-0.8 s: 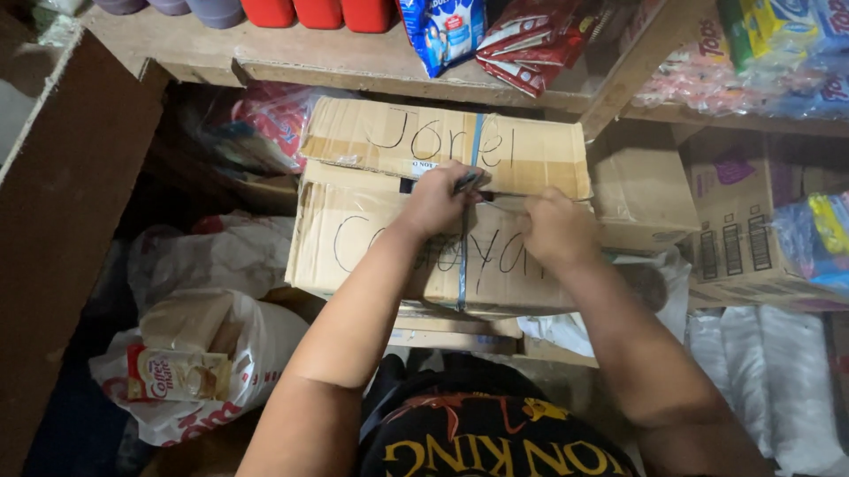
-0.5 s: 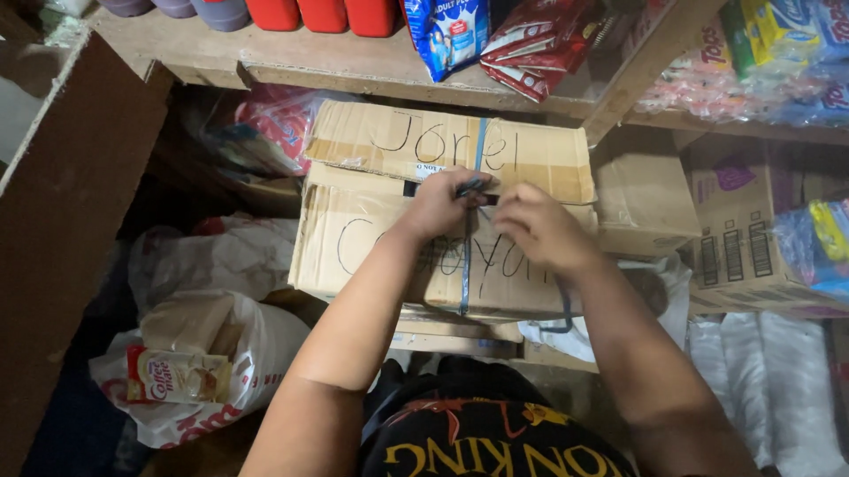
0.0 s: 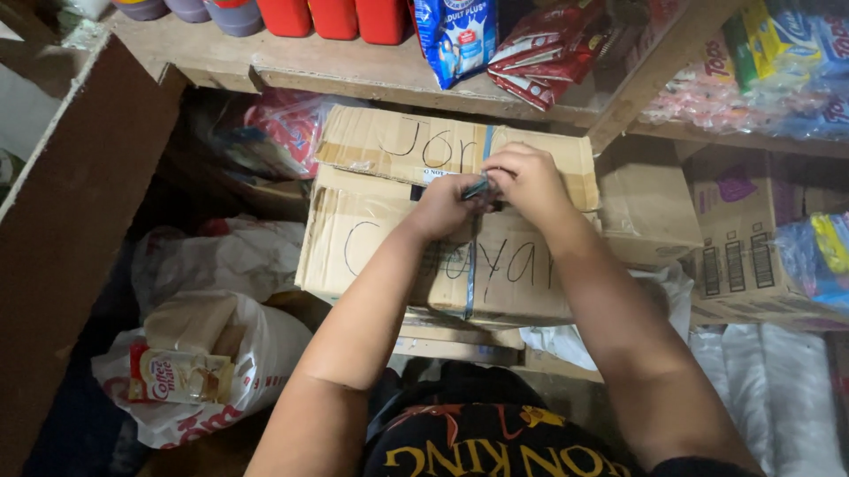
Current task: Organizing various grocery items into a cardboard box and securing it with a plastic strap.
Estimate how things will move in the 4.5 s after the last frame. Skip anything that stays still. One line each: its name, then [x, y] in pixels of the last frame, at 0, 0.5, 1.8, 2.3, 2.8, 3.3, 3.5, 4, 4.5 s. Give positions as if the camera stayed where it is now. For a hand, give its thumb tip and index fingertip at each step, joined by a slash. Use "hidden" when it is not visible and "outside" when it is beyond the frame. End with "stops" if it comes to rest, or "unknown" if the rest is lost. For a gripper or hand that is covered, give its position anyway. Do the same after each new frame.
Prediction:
left hand: [486, 202]/[496, 192] [480, 205]/[492, 190] [479, 193]/[487, 180] [463, 183]/[471, 184] [476, 191]/[479, 166] [484, 192]/[480, 186] [481, 189]/[472, 185] stops
right hand: [492, 171]/[485, 164] [494, 199]/[485, 182] [493, 174]/[485, 166] [485, 184]/[478, 178] [490, 191]/[488, 185] [495, 185]/[489, 177] [490, 191]/[484, 178] [487, 190]/[484, 186] [484, 206]/[485, 195]

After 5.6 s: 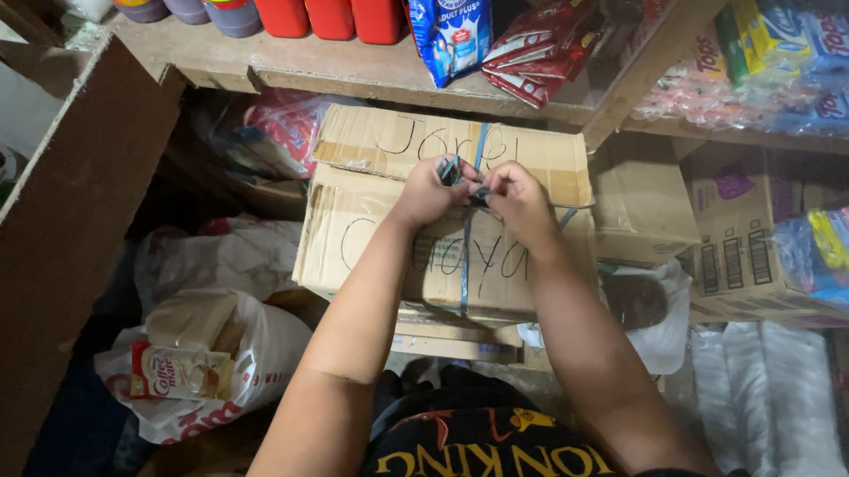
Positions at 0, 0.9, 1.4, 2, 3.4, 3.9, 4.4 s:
blue plastic strap: [474, 199] [475, 201] [476, 200] [475, 200] [494, 207] [487, 200] [487, 200]
left hand: [472, 186]/[473, 177] [479, 185]/[480, 183] [478, 185]/[481, 183] [468, 187]/[476, 177] [458, 153]/[461, 146] [457, 133]/[454, 108] [452, 202]/[426, 157]
right hand: [486, 199]/[492, 187] [491, 195]/[492, 190] [480, 198]/[484, 189] [484, 195]/[487, 193] [517, 265]/[523, 263] [530, 235]/[546, 215] [530, 211]/[556, 171]

